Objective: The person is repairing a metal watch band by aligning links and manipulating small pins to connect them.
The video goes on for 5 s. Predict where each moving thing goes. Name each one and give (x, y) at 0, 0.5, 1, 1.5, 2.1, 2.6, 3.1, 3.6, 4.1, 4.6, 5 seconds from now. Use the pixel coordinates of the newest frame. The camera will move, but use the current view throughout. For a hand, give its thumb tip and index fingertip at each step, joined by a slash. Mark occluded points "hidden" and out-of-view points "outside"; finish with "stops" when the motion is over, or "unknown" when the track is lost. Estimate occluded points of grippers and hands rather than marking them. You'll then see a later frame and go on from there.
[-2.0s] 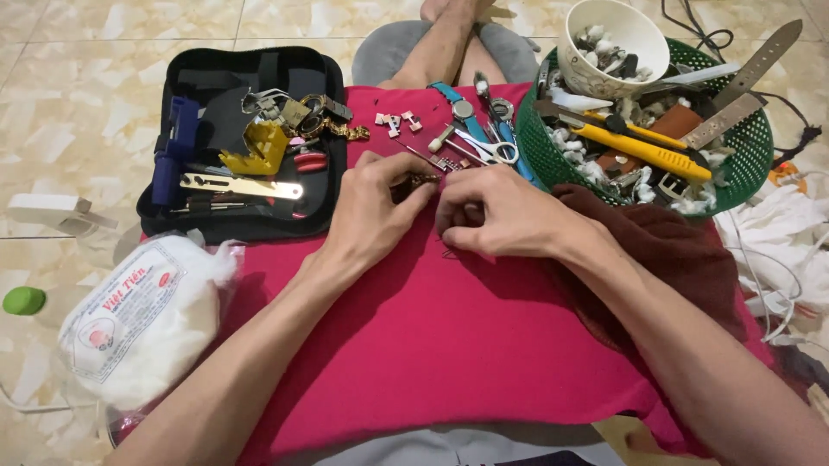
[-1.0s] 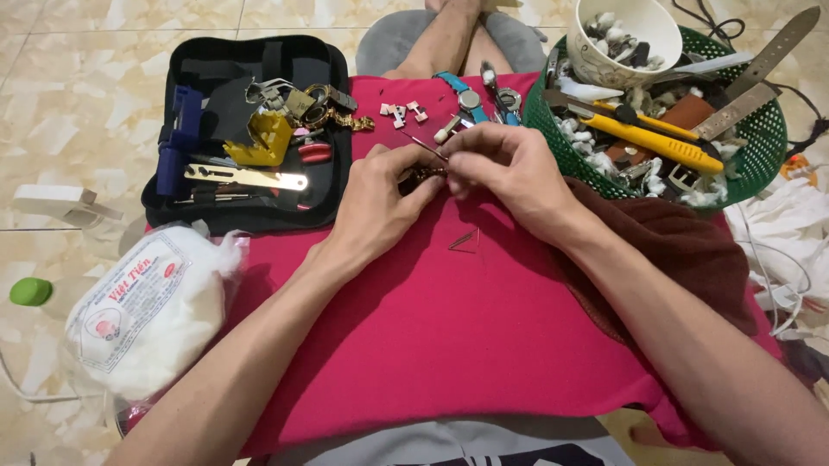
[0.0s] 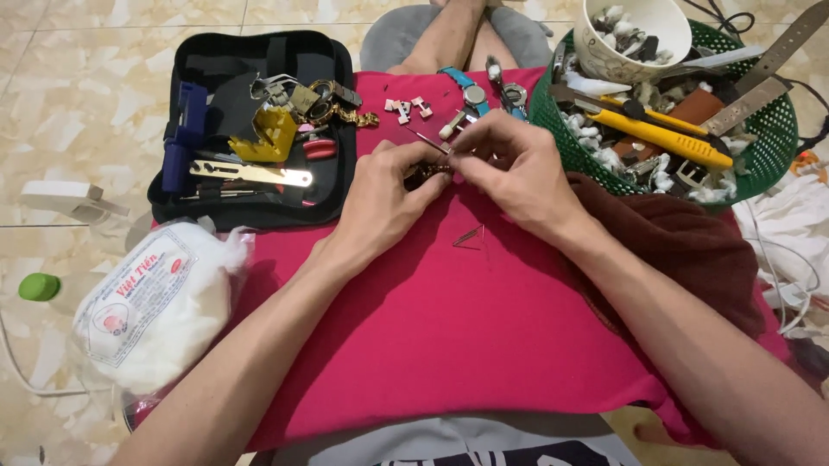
small watchmaker's hammer: (459, 129) (459, 129) (472, 122) (467, 143) (462, 146) (459, 156) (464, 145) (466, 147) (467, 146) (462, 154) (465, 148)
left hand: (442, 178)/(447, 165) (442, 179)/(447, 165) (431, 167)/(436, 158) stops
right hand: (459, 161)/(453, 143) (482, 147)/(475, 140) (491, 139)/(482, 129) (487, 146)/(476, 145) (478, 147)/(471, 144) (473, 153)/(470, 152) (480, 145)/(474, 146) (481, 148)/(478, 146) stops

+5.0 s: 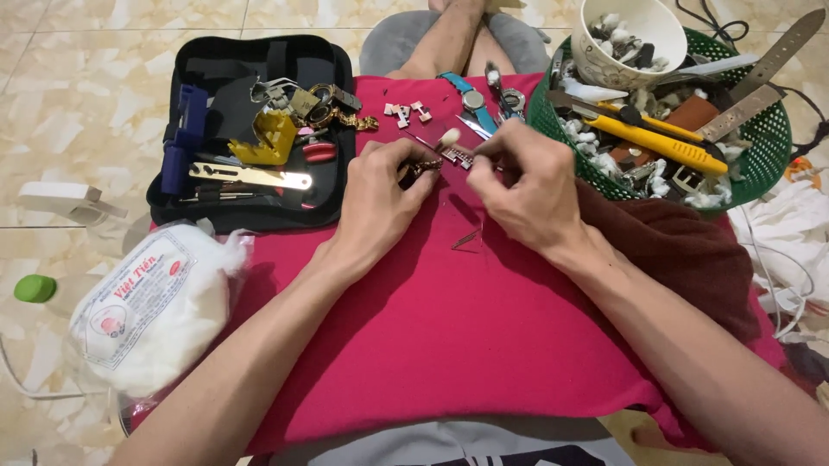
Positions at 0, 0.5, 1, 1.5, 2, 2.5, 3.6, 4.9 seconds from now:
gold watch with metal link band: (413, 168) (414, 170) (413, 170) (419, 163) (416, 172) (444, 161) (414, 164) (411, 154)
small watchmaker's hammer: (465, 151) (463, 159) (463, 160) (472, 136) stops
left hand: (429, 177)/(433, 164) (430, 176)/(433, 163) (431, 176)/(433, 165) (424, 145)/(424, 134) (386, 124)/(389, 123) (405, 133)/(380, 119) (446, 176)/(445, 149) (436, 162)/(435, 142)
right hand: (476, 155)/(474, 154) (477, 164)/(476, 161) (477, 163)/(474, 162) (496, 143)/(482, 138) (447, 183)/(445, 127) (479, 138)/(483, 132) (461, 156)/(466, 131) (458, 151)/(456, 136)

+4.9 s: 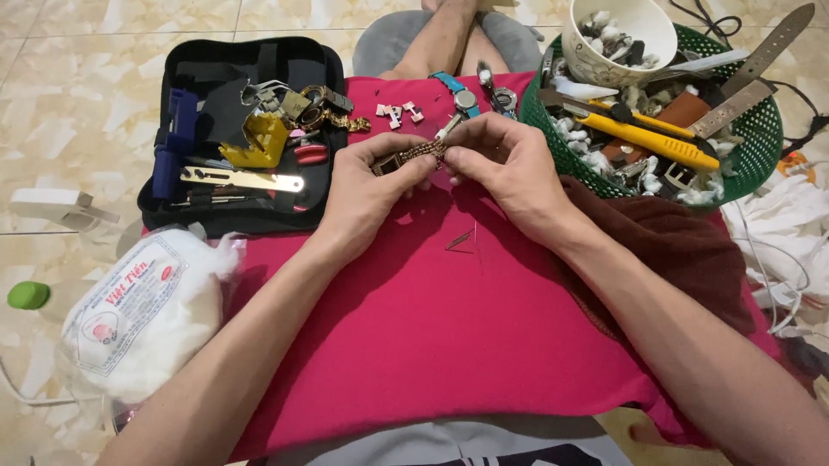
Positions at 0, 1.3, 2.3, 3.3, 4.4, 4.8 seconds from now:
gold watch with metal link band: (404, 158) (404, 163) (403, 164) (412, 174) stops
tiny metal link pin: hidden hidden (455, 246) (444, 176) (439, 160) (441, 162)
left hand: (429, 166)/(427, 146) (431, 169)/(428, 152) (419, 173)/(423, 162) (428, 182)/(431, 172) stops
right hand: (451, 155)/(448, 140) (446, 173)/(444, 153) (467, 240)/(469, 234) (452, 183)/(434, 169) (445, 162)/(449, 144) (449, 163)/(447, 150)

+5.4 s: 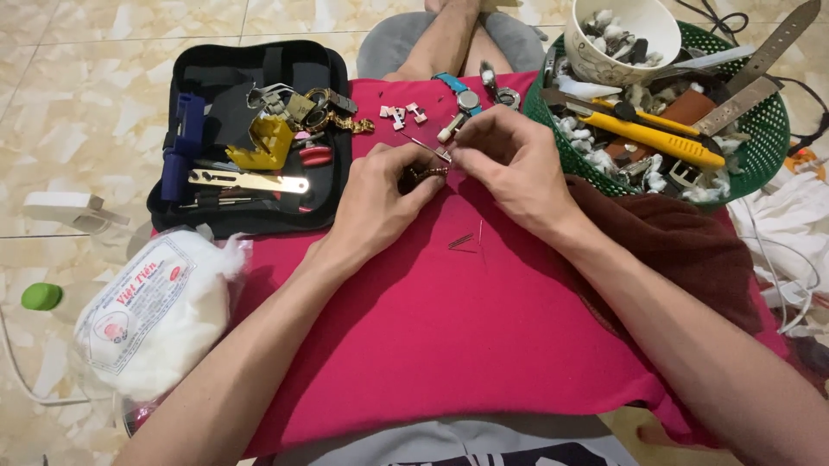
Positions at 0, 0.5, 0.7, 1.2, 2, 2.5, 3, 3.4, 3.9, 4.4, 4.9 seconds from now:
small watchmaker's hammer: (455, 131) (455, 131) (455, 131) (455, 131) (455, 131) (455, 131) (455, 131) (461, 133) (467, 127) (459, 145) (455, 150)
tiny metal link pin: (451, 154) (450, 168) (449, 180) (449, 172) (450, 158) (447, 159) hidden hidden hidden hidden hidden
right hand: (455, 156)/(457, 137) (459, 173)/(452, 155) (460, 187)/(450, 170) (472, 149)/(459, 131) (461, 153)/(451, 144) (460, 158)/(450, 146) (446, 168)/(431, 159) (473, 152)/(470, 137) (480, 143)/(472, 130) (478, 153)/(466, 144) (476, 153)/(467, 149)

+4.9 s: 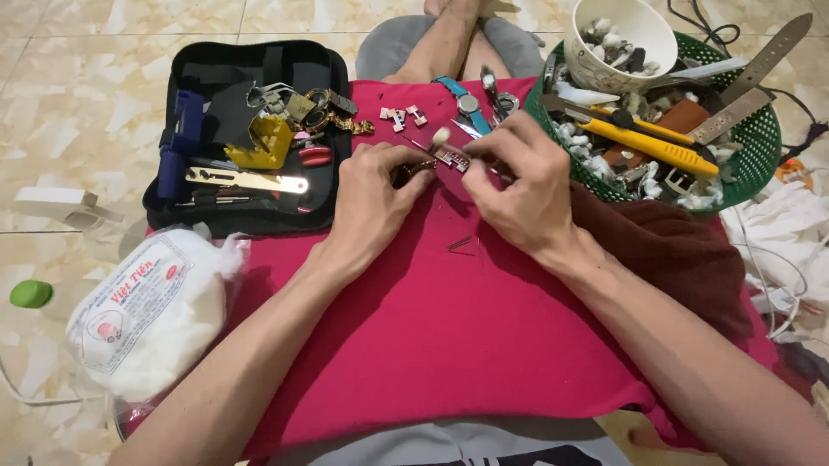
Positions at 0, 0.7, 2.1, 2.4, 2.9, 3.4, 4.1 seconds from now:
gold watch with metal link band: (408, 170) (409, 170) (417, 174) (407, 162) (410, 165) (419, 148) (431, 163)
left hand: (426, 174)/(432, 162) (427, 178)/(428, 163) (390, 123)/(420, 112) (363, 120)/(390, 97) (358, 123)/(380, 102) (355, 119)/(360, 116) (461, 186)/(438, 146)
right hand: (477, 156)/(468, 152) (473, 162)/(466, 161) (471, 147)/(452, 136) (448, 207)/(440, 165) (443, 197)/(456, 206) (478, 166)/(474, 149) (480, 136)/(482, 115)

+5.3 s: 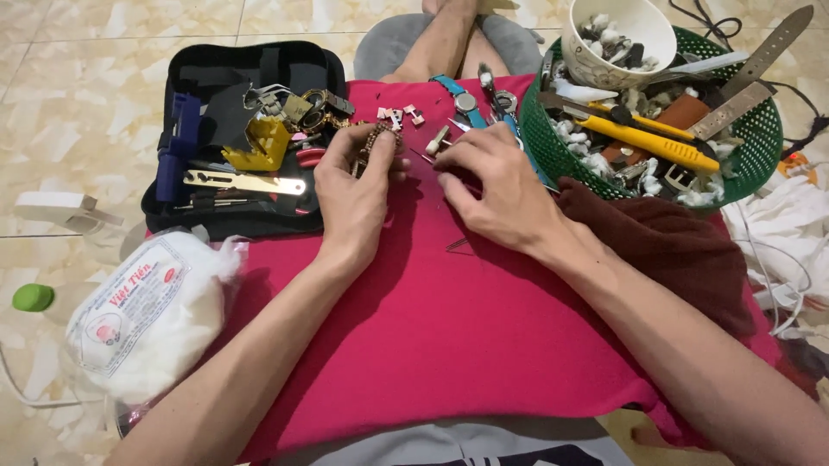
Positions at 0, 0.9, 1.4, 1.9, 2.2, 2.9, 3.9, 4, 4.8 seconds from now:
gold watch with metal link band: (370, 145) (354, 145) (353, 142) (358, 154) (383, 150) (385, 148) (403, 160) (405, 161) (411, 161)
silver watch clasp: (400, 116) (387, 134) (399, 172) (413, 218) (424, 210) stops
thin metal pin punch: (422, 157) hidden hidden hidden (442, 170) (445, 187) (445, 187) (445, 187) hidden
short watch band link section: hidden hidden hidden hidden (454, 173) (454, 173) (440, 145) (443, 141) (442, 158)
left hand: (385, 135)/(388, 134) (367, 139)/(366, 134) (362, 135)/(363, 133) (387, 141)/(389, 135) (402, 149)/(408, 141) (401, 147)/(403, 137) (428, 166)/(427, 147) (426, 167)/(426, 149) (428, 169)/(431, 158)
right hand: (444, 173)/(435, 164) (382, 141)/(386, 128) (395, 170)/(394, 165) (435, 215)/(422, 214) (469, 171)/(461, 164) (500, 153)/(477, 144) (453, 148)/(447, 127) (453, 149)/(454, 131) (448, 159)/(442, 143)

